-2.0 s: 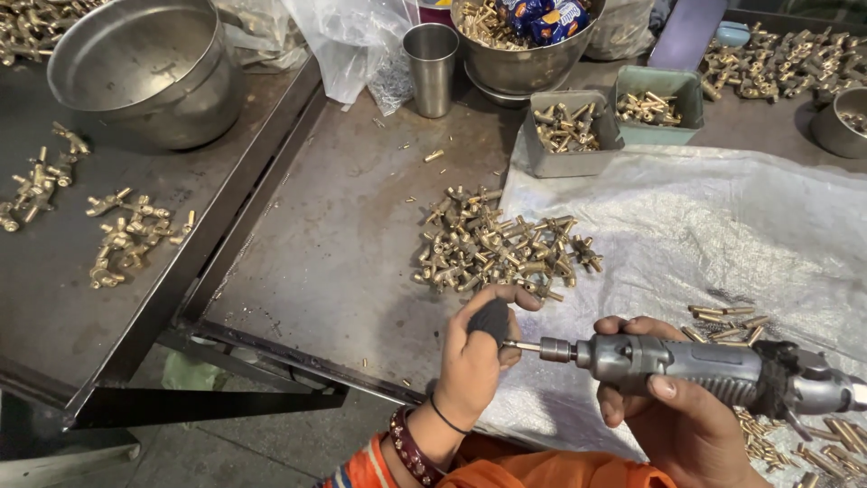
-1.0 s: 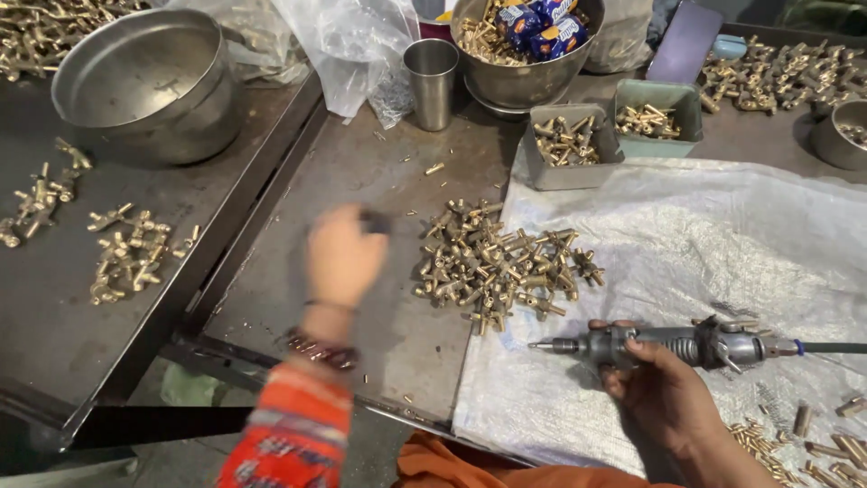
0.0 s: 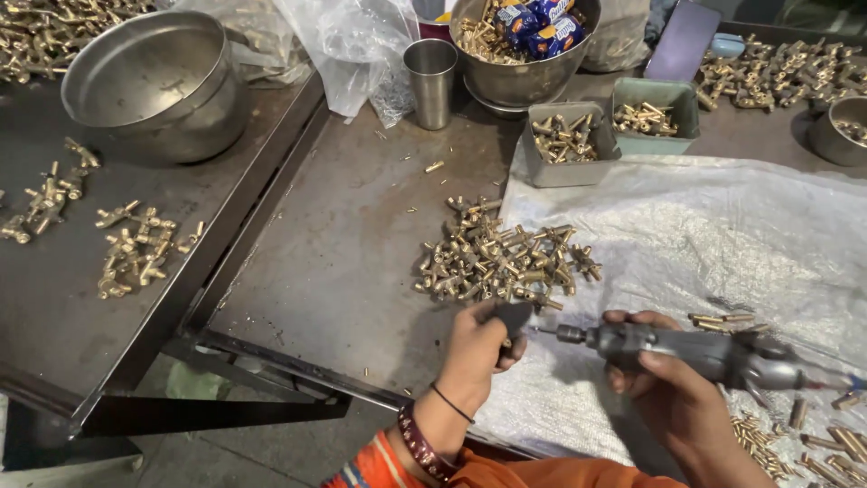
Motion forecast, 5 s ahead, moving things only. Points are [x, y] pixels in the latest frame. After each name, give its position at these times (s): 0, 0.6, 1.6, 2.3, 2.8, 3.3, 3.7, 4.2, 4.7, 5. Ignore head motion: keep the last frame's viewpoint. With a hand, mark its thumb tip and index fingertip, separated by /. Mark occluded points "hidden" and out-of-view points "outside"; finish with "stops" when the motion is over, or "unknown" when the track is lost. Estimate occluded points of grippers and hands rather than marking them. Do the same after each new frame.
gray pneumatic screwdriver: [691, 354] [689, 381] [658, 439] [683, 424] [703, 402] [699, 391] [699, 385] [701, 395] stops
left hand: [521, 312]/[523, 322] [511, 315]/[527, 338] [518, 318]/[534, 335] [518, 314]/[535, 336] [511, 313]/[534, 331] [516, 316]/[538, 330] [507, 328]/[531, 328] [507, 319]/[528, 329] [501, 312]/[529, 329] [501, 312]/[529, 329]
right hand: [649, 361]/[638, 322] [629, 393]/[620, 342] [593, 447]/[592, 397] [613, 436]/[618, 380] [642, 425]/[638, 357] [645, 410]/[631, 350] [641, 399]/[627, 347] [638, 418]/[630, 353] stops

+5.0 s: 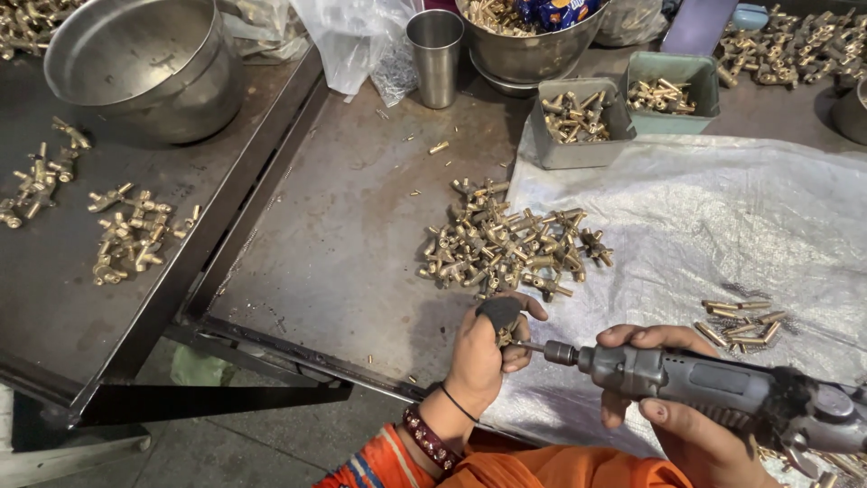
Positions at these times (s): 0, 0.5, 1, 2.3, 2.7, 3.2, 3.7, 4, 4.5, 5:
gray pneumatic screwdriver: [715, 386] [706, 372] [668, 453] [657, 335] [655, 337] [658, 336] [656, 339] [652, 339] [651, 337] [684, 345]
brass valve fitting: hidden hidden hidden hidden hidden hidden [405, 259] [398, 256] [379, 248] [472, 319]
left hand: [506, 298]/[535, 315] [500, 305]/[532, 309] [518, 307]/[545, 323] [212, 217]/[202, 187] [257, 227]/[232, 205] [436, 253]/[432, 222] [394, 275]/[405, 248] [384, 269]/[393, 235] [368, 252]/[385, 232] [467, 290]/[475, 308]
right hand: [653, 409]/[640, 342] [653, 390]/[634, 334] [603, 458]/[603, 410] [621, 337]/[593, 321] [623, 341]/[605, 320] [625, 346]/[607, 319] [621, 346]/[604, 323] [623, 345]/[603, 323] [622, 343]/[602, 322] [639, 360]/[628, 319]

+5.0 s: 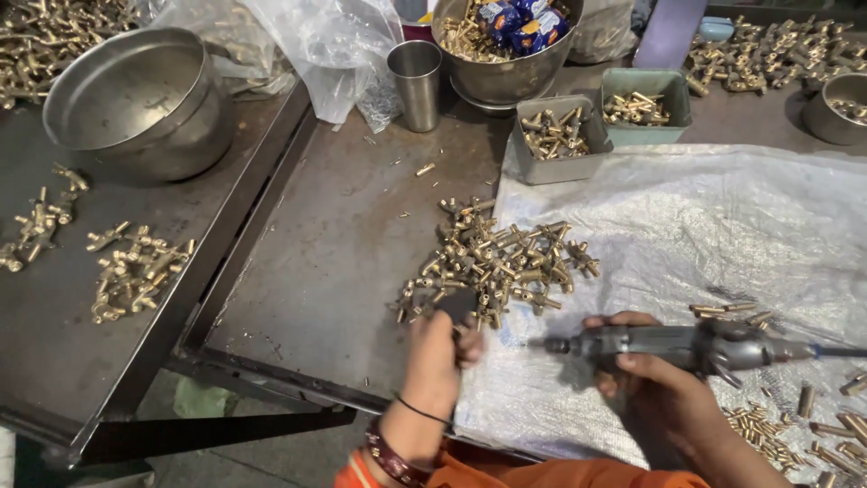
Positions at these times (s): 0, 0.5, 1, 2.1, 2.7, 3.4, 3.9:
gray pneumatic screwdriver: [668, 346] [669, 384] [666, 375] [665, 366] [679, 372] [671, 377] [662, 451]
brass valve fitting: [462, 333] [502, 360] [496, 360] [505, 361] [504, 357] [496, 357] [509, 369]
left hand: [456, 305]/[464, 322] [499, 330]/[522, 355] [490, 328]/[513, 340] [492, 355]/[512, 335] [497, 335]/[519, 343] [490, 325]/[511, 342] [510, 340]/[530, 355]
right hand: [625, 364]/[613, 324] [624, 408]/[607, 351] [625, 396]/[603, 349] [627, 372]/[589, 345] [635, 389]/[617, 345] [625, 393]/[608, 350] [593, 465]/[590, 414]

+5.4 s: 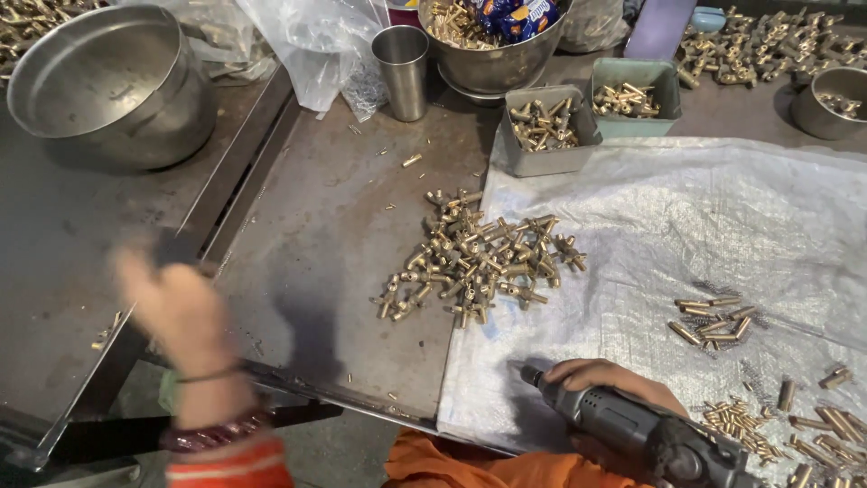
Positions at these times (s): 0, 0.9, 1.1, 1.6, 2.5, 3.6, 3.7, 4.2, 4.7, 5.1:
gray pneumatic screwdriver: [629, 423] [629, 421] [638, 421] [634, 410] [702, 410] [721, 432] [721, 429] [699, 465] [713, 431] [699, 415]
brass valve fitting: hidden hidden [394, 304] [376, 314] [485, 350] [539, 343] [539, 343] [538, 353] [404, 319] [286, 289]
left hand: [179, 267]/[164, 231] [397, 315]/[395, 282] [387, 330]/[380, 291] [374, 327]/[367, 301] [495, 318]/[499, 315] [528, 306]/[557, 332] [527, 312]/[555, 327] [529, 326]/[557, 336] [490, 311]/[516, 323] [140, 241]/[103, 218]
right hand: [574, 447]/[566, 389] [588, 429]/[577, 379] [575, 435]/[570, 382] [577, 427]/[569, 374] [631, 434]/[636, 370] [640, 443]/[648, 387] [639, 438]/[644, 380] [621, 457]/[621, 400] [633, 438]/[642, 383] [633, 423]/[640, 373]

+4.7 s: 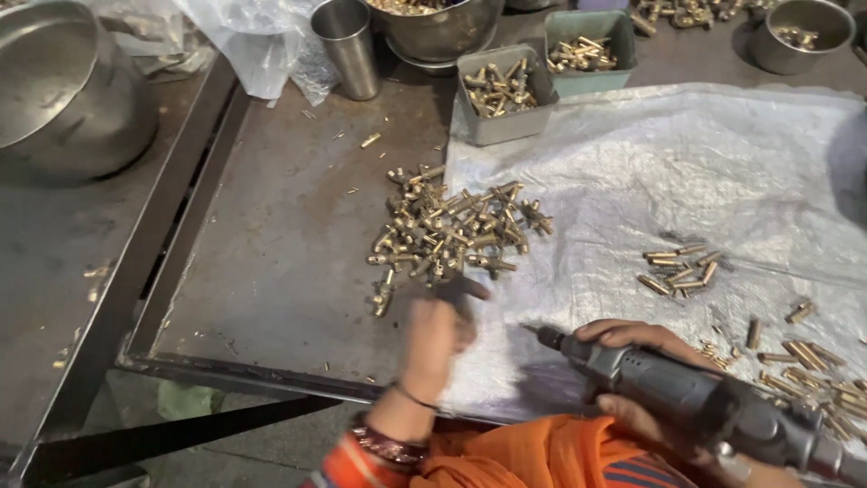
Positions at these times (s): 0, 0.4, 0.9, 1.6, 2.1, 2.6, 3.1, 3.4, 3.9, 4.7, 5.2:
gray pneumatic screwdriver: [671, 386] [661, 372] [663, 370] [655, 363] [681, 377] [682, 377] [673, 418] [670, 424] [669, 386] [661, 350] [661, 349]
brass valve fitting: [364, 308] [238, 290] [59, 264] [59, 264] [59, 264] [59, 264] [59, 264] [59, 264] [59, 264] hidden hidden
brass valve fitting: [385, 290] [385, 290] [381, 277] [443, 314] [496, 345] [489, 339] [492, 348] [492, 349] [318, 312] [94, 264] outside
left hand: [457, 290]/[483, 300] [93, 255]/[48, 235] [387, 303]/[364, 267] [396, 310]/[407, 302] [505, 310]/[529, 330] [491, 298]/[525, 327] [509, 323]/[543, 336] [508, 321]/[537, 333] [479, 328]/[508, 330] [74, 269]/[54, 262] [1, 245]/[5, 244]
right hand: [596, 401]/[601, 348] [601, 386]/[604, 337] [601, 385]/[604, 336] [602, 382]/[602, 333] [616, 407]/[610, 345] [622, 406]/[614, 341] [601, 441]/[605, 380] [593, 441]/[595, 388] [608, 411]/[605, 356] [619, 367]/[617, 326] [616, 370]/[613, 328]

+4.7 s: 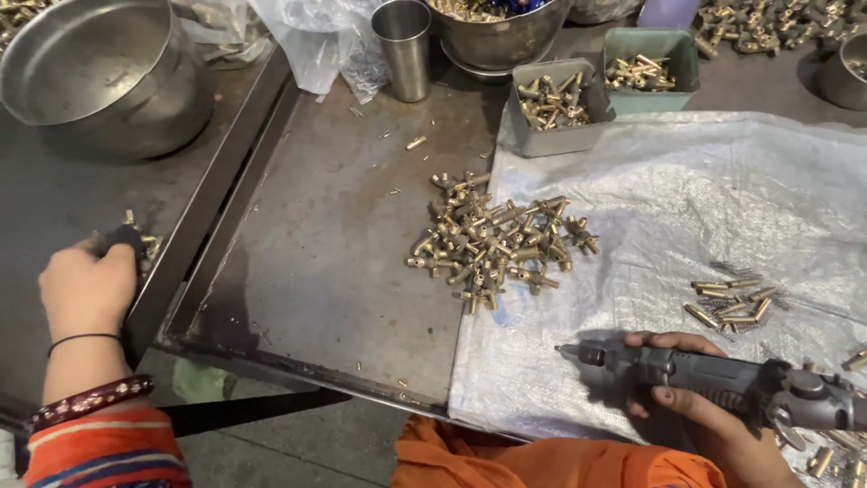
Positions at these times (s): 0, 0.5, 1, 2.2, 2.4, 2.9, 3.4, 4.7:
gray pneumatic screwdriver: [704, 378] [704, 377] [706, 378] [761, 387] [803, 419] [777, 414] [744, 482] [734, 410]
brass valve fitting: [138, 241] [24, 202] [50, 249] [50, 249] hidden hidden hidden hidden
brass valve fitting: hidden [119, 190] hidden [529, 350] [555, 359] [570, 342] [569, 349] [99, 245]
left hand: [119, 244]/[99, 235] [50, 214]/[53, 214] [162, 172]/[147, 152] [539, 312]/[536, 326] [560, 319]/[574, 337] [561, 302]/[584, 342] [570, 325]/[590, 348] [362, 233]/[357, 202]
right hand: [659, 391]/[657, 348] [654, 394]/[652, 350] [651, 392]/[651, 345] [709, 402]/[700, 343] [735, 443]/[731, 365] [710, 434]/[702, 367] [661, 476]/[672, 426] [667, 422]/[676, 370]

